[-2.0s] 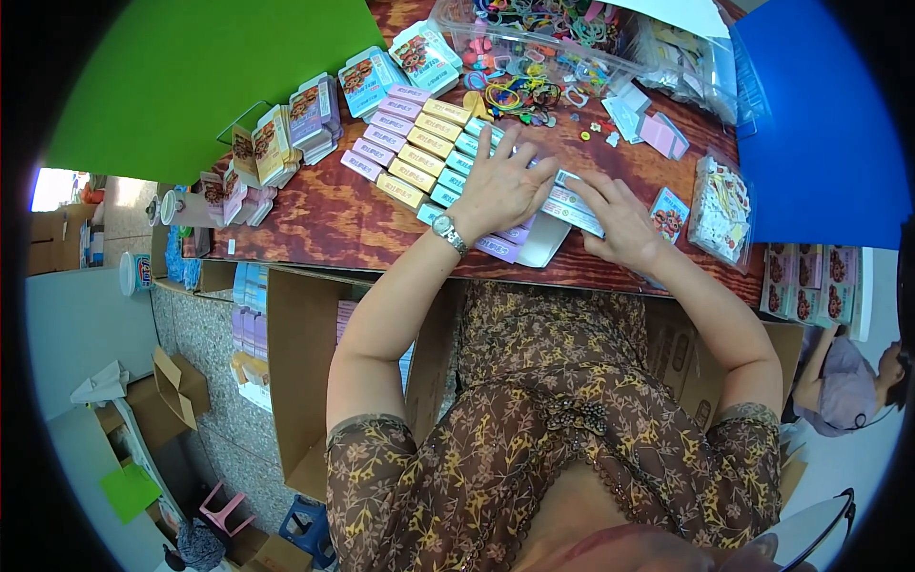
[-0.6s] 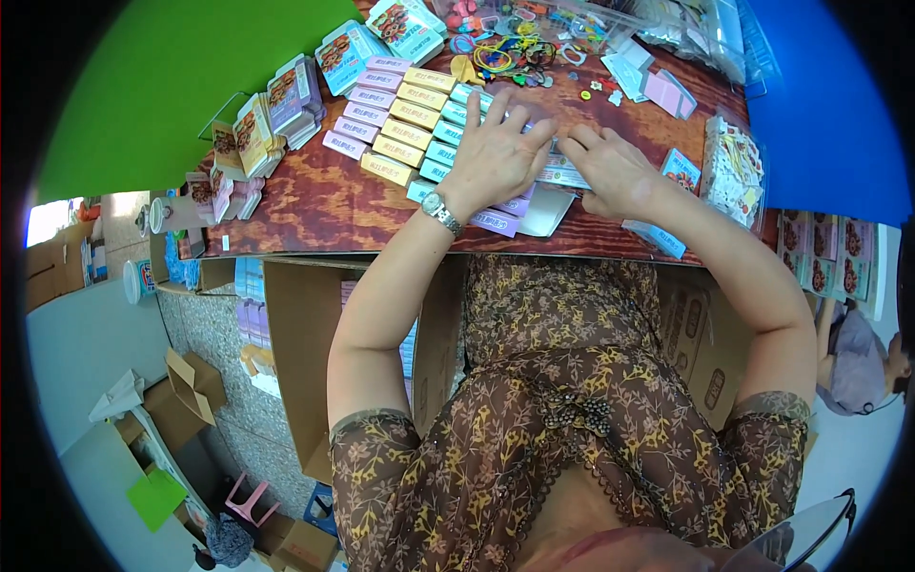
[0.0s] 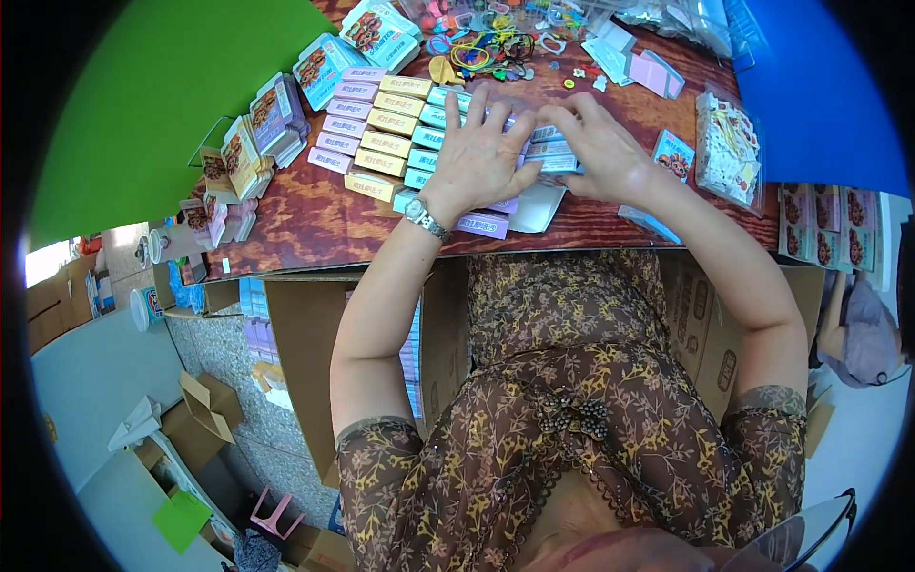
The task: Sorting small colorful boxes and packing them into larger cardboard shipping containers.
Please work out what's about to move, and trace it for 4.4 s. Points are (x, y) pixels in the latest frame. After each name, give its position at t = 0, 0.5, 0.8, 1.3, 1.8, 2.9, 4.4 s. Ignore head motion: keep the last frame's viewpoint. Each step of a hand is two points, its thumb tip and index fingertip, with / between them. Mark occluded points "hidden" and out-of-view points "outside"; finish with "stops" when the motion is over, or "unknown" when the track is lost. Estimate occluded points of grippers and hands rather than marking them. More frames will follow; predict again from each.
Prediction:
bunch of three blue boxes: (550, 149) (541, 147) (542, 133) (548, 145) (551, 110) stops
small purple box: (482, 225) (482, 225) (482, 225) (482, 225) (462, 258) (485, 232) (501, 179)
left hand: (537, 163)/(531, 115) (528, 152)/(522, 107) (521, 138)/(514, 95) (525, 134)/(520, 105) (364, 145)/(344, 120) (391, 186)/(352, 172) (484, 201)/(480, 135)
right hand: (574, 176)/(553, 118) (556, 178)/(539, 95) (541, 175)/(518, 90) (545, 187)/(536, 109) (510, 286)/(467, 268) (505, 235)/(482, 223) (647, 233)/(662, 171)

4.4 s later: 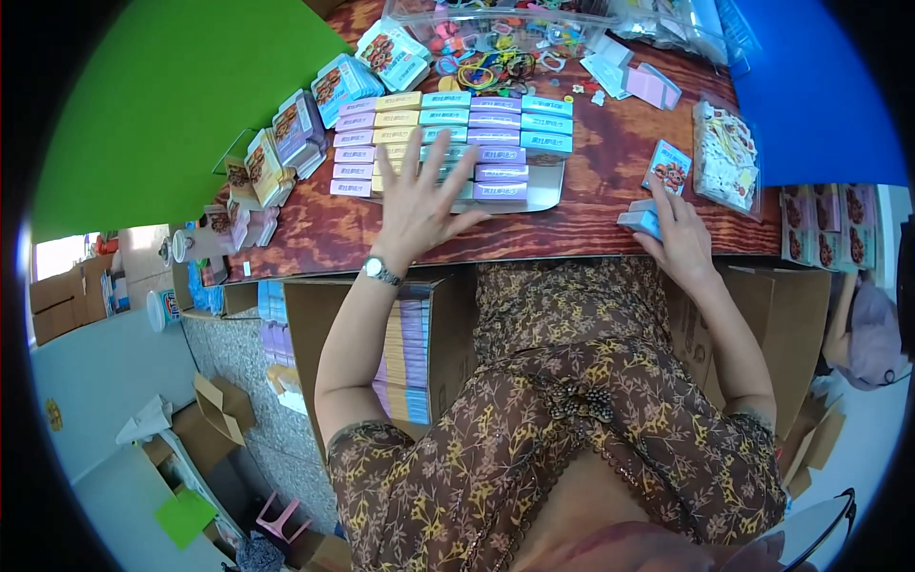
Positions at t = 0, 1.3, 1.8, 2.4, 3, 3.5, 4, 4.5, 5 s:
pair of blue boxes: (642, 220) (551, 187) (550, 180) (533, 178) (543, 184) (537, 184) (553, 186) (545, 189) (547, 189)
single blue box: (668, 169) (668, 169) (668, 169) (668, 169) (668, 169) (668, 169) (664, 173) (602, 151) (560, 141)
left hand: (486, 212)/(481, 150) (490, 189)/(518, 162) (485, 191)/(521, 162) (488, 187)/(514, 156) (488, 182)/(512, 148) (500, 200)/(519, 144) (532, 209)/(545, 171) stops
right hand: (644, 239)/(653, 178) (568, 204)/(552, 181) (572, 198)/(553, 173) (560, 195)/(532, 175) (559, 204)/(534, 160) (551, 203)/(521, 164) (667, 182)/(664, 124) (624, 161)/(627, 123) (584, 145)/(582, 107)

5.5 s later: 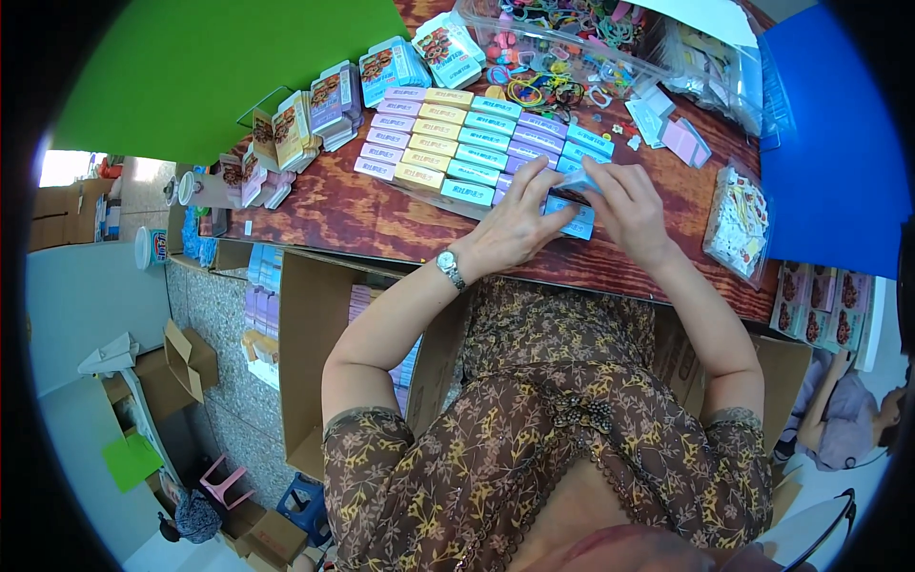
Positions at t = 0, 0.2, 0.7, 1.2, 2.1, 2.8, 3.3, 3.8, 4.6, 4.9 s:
pair of blue boxes: (572, 219) (565, 217) (573, 219) (573, 221) (573, 272) stops
single blue box: (578, 183) (565, 188) (565, 185) (568, 192) hidden hidden hidden (591, 252) stops
left hand: (556, 226)/(570, 211) (554, 227)/(563, 216) (555, 237)/(573, 213) (555, 230)/(573, 213) (552, 218)/(518, 158) (475, 177)/(406, 155) (450, 168)/(403, 147) (467, 180)/(435, 141) (458, 186)/(424, 147) (458, 183)/(428, 146)
right hand: (590, 199)/(584, 164) (567, 207)/(563, 167) (582, 199)/(556, 159) (586, 204)/(561, 171) (568, 171)/(563, 122) (456, 135)/(438, 90) (412, 152)/(408, 104) (644, 44)/(637, 22) (733, 84)/(730, 82) (738, 77)/(745, 79)

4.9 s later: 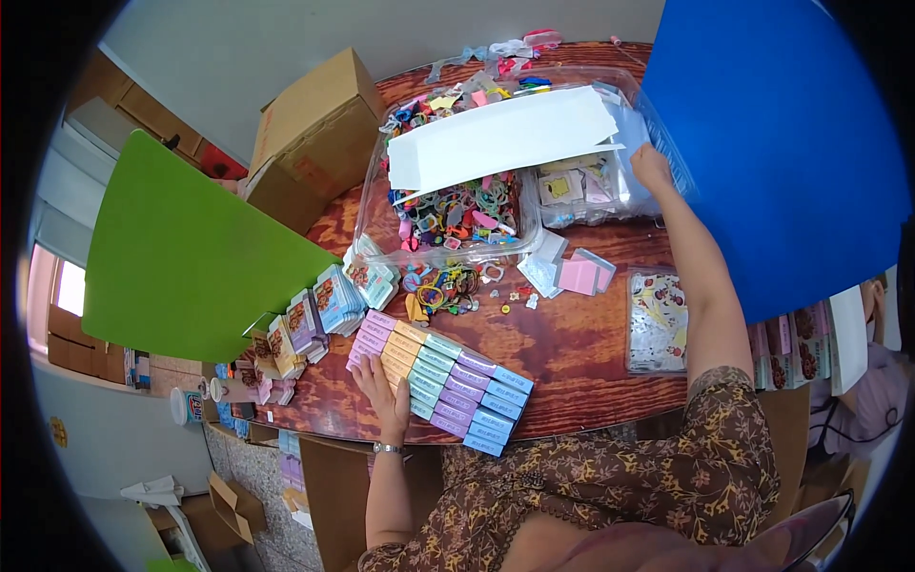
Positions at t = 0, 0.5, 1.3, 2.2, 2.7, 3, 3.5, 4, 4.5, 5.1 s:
clear plastic bag: (638, 132) (643, 137) (668, 117) (484, 323) (488, 324) (489, 324) (493, 330) (499, 326) (443, 345) (282, 366)
right hand: (628, 159)/(637, 154) (627, 169)/(630, 166) (686, 115)/(694, 125) (534, 271)/(545, 262) (417, 357)/(404, 317) (415, 329)/(396, 319) (463, 301)/(463, 304) (495, 229)/(482, 238) (324, 389)/(324, 392) (303, 354)/(298, 356)

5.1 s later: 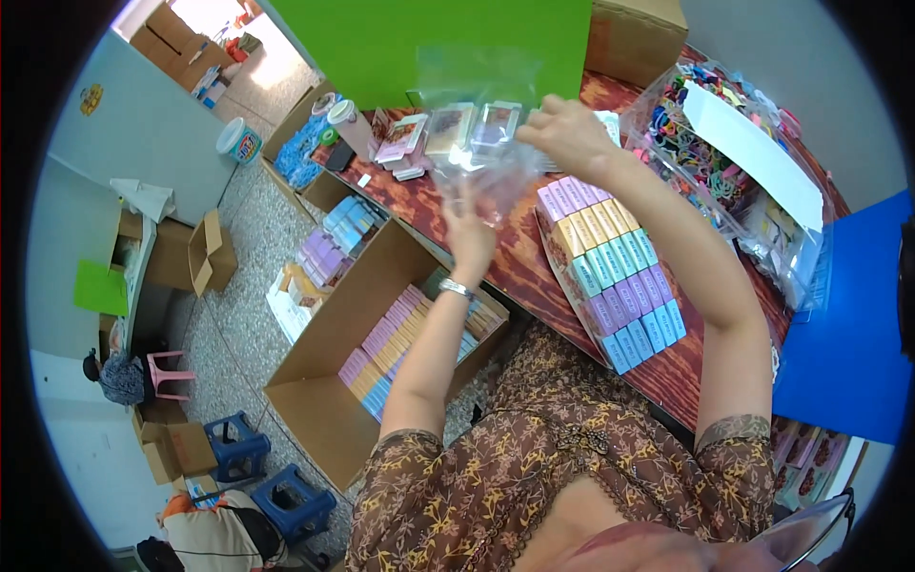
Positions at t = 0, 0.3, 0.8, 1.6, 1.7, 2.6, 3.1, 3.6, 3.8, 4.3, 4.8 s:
pair of blue boxes: (620, 350) (620, 350) (620, 351) (623, 351) (625, 352) (631, 358) (630, 364) (629, 350) (629, 346) (650, 337) (650, 337)
single blue box: (640, 340) (640, 340) (638, 340) (641, 340) (643, 341) (647, 348) (648, 353) (644, 340) (644, 337) (661, 332) (661, 332)
small yellow box: (562, 245) (562, 245) (564, 241) (559, 247) (562, 246) (548, 271) (564, 261) (566, 246) stops
small purple box: (592, 317) (592, 317) (597, 317) (599, 321) (601, 322) (603, 339) (608, 340) (602, 327) stops
clear plastic bag: (479, 136) (521, 151) (515, 158) (523, 149) (526, 147) (545, 154) (553, 177) (544, 171) (544, 171) (558, 159) (564, 154)
left hand: (476, 212)/(456, 179) (519, 205)/(494, 181) (529, 201)/(504, 191) (505, 188)/(512, 182) (503, 186)/(516, 181) (527, 204)/(497, 174) (549, 250)/(517, 210) (546, 242)/(530, 215) (541, 255)/(532, 244) (541, 180)/(536, 182) (570, 175)/(551, 164)
right hand: (535, 142)/(524, 139) (570, 121)/(555, 105) (619, 209)/(612, 211) (607, 236)/(609, 202) (608, 238)/(609, 200) (619, 249)/(600, 202) (629, 241)/(615, 203) (613, 218)/(609, 196) (616, 212)/(607, 202) (571, 173)/(571, 167) (576, 159)/(575, 159)

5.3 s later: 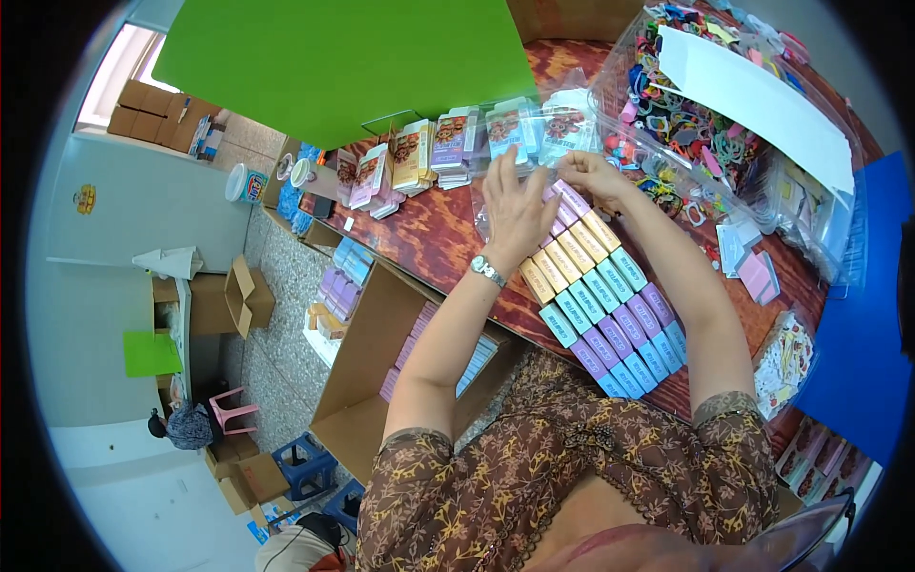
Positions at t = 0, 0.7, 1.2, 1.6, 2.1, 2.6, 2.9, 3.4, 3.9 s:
tray of pastel boxes: (593, 293) (593, 293) (593, 293) (593, 293) (593, 293) (604, 334) (581, 323) (539, 320) (538, 317)
bunch of three blue boxes: (663, 355) (663, 355) (663, 355) (663, 355) (663, 355) (679, 376) (654, 389) (609, 407) (605, 408)
pair of blue boxes: (619, 383) (619, 383) (619, 383) (619, 383) (619, 383) (638, 423) (606, 430) (565, 419) (562, 415)
single blue box: (639, 372) (639, 372) (639, 372) (639, 372) (639, 372) (655, 405) (625, 414) (582, 414) (580, 412)
small purple box: (588, 359) (588, 359) (588, 359) (598, 369) (609, 381) (619, 391) (578, 384) hidden hidden
clear plastic bag: (543, 146) (549, 166) (520, 245) (526, 263) (528, 260) (533, 255) (528, 237) (528, 253) (524, 237)
left hand: (556, 195)/(546, 167) (529, 206)/(519, 187) (517, 308)/(526, 298) (506, 313)/(502, 302) (531, 331)/(529, 315) (540, 321)/(528, 297) (510, 282)/(522, 260) (465, 268)/(489, 252) (461, 268)/(487, 251)
right hand: (556, 164)/(553, 165) (589, 179)/(587, 175) (636, 276)/(628, 273) (652, 314)/(639, 311) (638, 334)/(627, 325) (613, 285)/(602, 265) (591, 263)/(589, 240) (575, 246)/(572, 222) (558, 210)/(556, 193)

